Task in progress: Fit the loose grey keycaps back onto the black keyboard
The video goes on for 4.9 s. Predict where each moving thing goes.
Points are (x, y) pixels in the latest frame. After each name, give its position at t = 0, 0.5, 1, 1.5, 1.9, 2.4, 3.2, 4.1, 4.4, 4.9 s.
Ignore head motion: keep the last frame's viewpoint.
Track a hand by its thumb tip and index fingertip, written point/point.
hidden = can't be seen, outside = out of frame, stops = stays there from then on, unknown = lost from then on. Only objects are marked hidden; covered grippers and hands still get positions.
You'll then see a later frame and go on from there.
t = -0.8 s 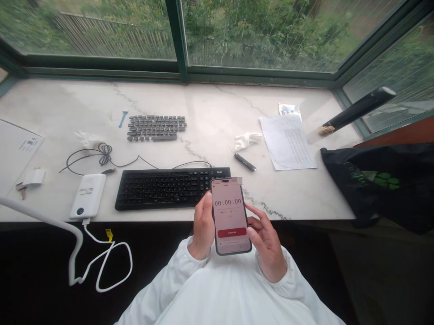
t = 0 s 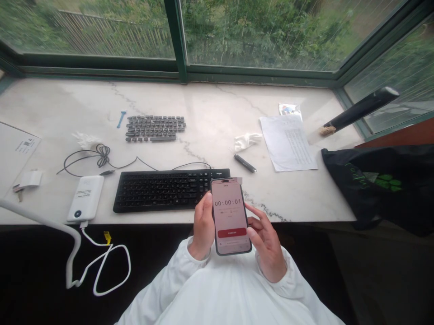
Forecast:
black smartphone: (230, 217) (229, 211) (229, 209) (231, 215) (233, 221) (233, 222) (283, 199) hidden hidden (296, 198)
left hand: (210, 194)/(223, 197) (211, 187)/(223, 189) (210, 186)/(222, 188) (213, 192)/(225, 195) (215, 200)/(227, 202) (215, 202)/(225, 200) (224, 213)/(232, 211) (196, 214)/(207, 215) (202, 213)/(213, 215) (207, 207)/(216, 208)
right hand: (251, 226)/(247, 205) (249, 217)/(246, 199) (248, 215)/(244, 197) (252, 222)/(248, 202) (254, 233)/(250, 210) (249, 233)/(248, 210) (275, 212)/(299, 198) unknown

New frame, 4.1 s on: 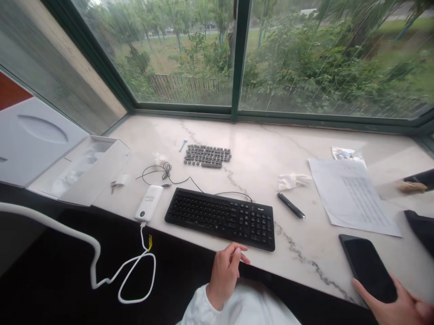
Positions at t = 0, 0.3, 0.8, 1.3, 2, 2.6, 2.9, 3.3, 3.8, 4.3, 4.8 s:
small grey keycap: (220, 167) (220, 167) (220, 167) (220, 167) (220, 166) (220, 165) (223, 165) (210, 217) (212, 225) stops
left hand: (239, 247)/(248, 252) (246, 248)/(255, 254) (252, 243)/(260, 248) (241, 239)/(248, 240) (220, 168)/(220, 164) (220, 168)/(220, 165) (223, 169)/(223, 167) (209, 219)/(212, 215) (210, 227)/(212, 223) stops

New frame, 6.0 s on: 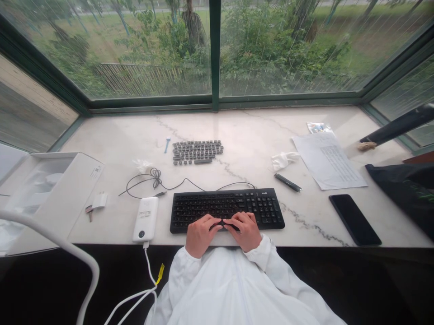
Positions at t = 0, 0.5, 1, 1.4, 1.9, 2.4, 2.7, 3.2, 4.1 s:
black keyboard: (227, 209) (227, 209) (227, 209) (227, 209) (227, 209) (227, 209) (227, 210) (227, 210) (235, 206)
left hand: (221, 226)/(221, 221) (219, 228)/(220, 224) (220, 224)/(221, 223) (220, 221)/(218, 222) (219, 221)/(213, 220) (218, 221)/(212, 223) (186, 211)/(181, 214) (177, 209)/(174, 210) (190, 191)/(187, 189)
right hand: (227, 224)/(225, 222) (227, 225)/(225, 223) (225, 221)/(226, 223) (225, 220)/(226, 222) (225, 219)/(230, 219) (227, 219)/(231, 221) (263, 209)/(268, 212) (279, 212)/(280, 214) (288, 209)/(295, 204)

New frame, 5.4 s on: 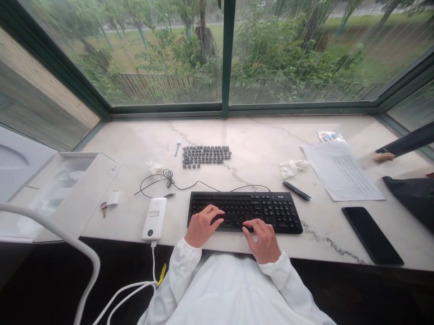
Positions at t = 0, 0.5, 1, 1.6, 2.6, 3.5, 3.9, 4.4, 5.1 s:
left hand: (222, 218)/(223, 214) (222, 226)/(221, 216) (213, 224)/(212, 220) (212, 224)/(212, 220) (213, 224)/(211, 222) (212, 221)/(210, 221) (212, 221)/(210, 222) (214, 220)/(212, 222) (219, 220)/(216, 222)
right hand: (247, 228)/(245, 226) (235, 224)/(234, 220) (234, 225)/(233, 221) (233, 224)/(233, 222) (233, 223)/(233, 223) (232, 221)/(235, 225) (232, 220)/(236, 224) (232, 220)/(235, 224) (226, 218)/(227, 222)

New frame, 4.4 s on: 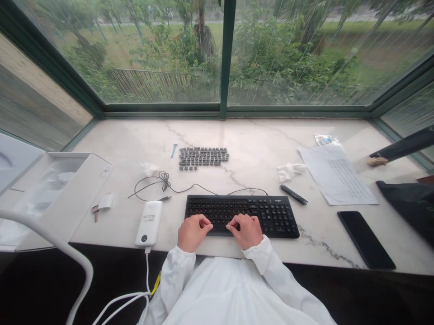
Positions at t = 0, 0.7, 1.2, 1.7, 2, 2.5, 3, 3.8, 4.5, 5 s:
left hand: (211, 225)/(209, 226) (216, 225)/(213, 227) (216, 226)/(212, 228) (216, 225)/(212, 227) (216, 225)/(212, 227) (215, 225)/(211, 225) (205, 228)/(204, 223) (208, 236)/(212, 226) (208, 231)/(209, 223) (207, 230)/(208, 223)
right hand: (229, 225)/(232, 229) (223, 223)/(224, 226) (224, 225)/(224, 228) (223, 224)/(224, 226) (223, 224)/(223, 226) (223, 224)/(227, 225) (238, 231)/(237, 230) (233, 235)/(226, 228) (234, 233)/(229, 224) (242, 228)/(239, 221)

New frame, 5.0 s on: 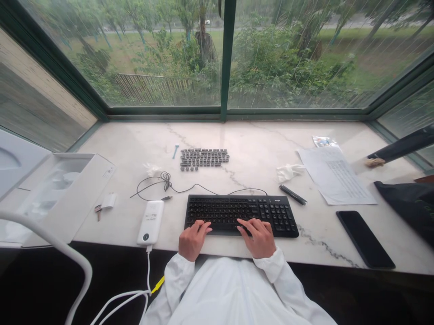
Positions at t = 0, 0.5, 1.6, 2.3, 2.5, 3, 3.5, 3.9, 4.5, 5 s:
small grey keycap: (197, 169) (197, 169) (197, 169) (204, 186) (204, 209) (205, 223) stops
left hand: (208, 229)/(209, 223) (202, 223)/(201, 213) (195, 177)/(194, 173) (203, 187)/(203, 183) (204, 211)/(204, 206) (205, 225)/(205, 221) (205, 224)/(206, 221) (205, 224)/(206, 222) (203, 220)/(203, 223) (202, 220)/(201, 225)
right hand: (242, 227)/(238, 220) (293, 222)/(303, 213) (276, 218)/(277, 213) (237, 226)/(232, 227) (225, 228)/(219, 230) (213, 223)/(210, 224) (213, 225)/(210, 224) (209, 220)/(210, 222) stops

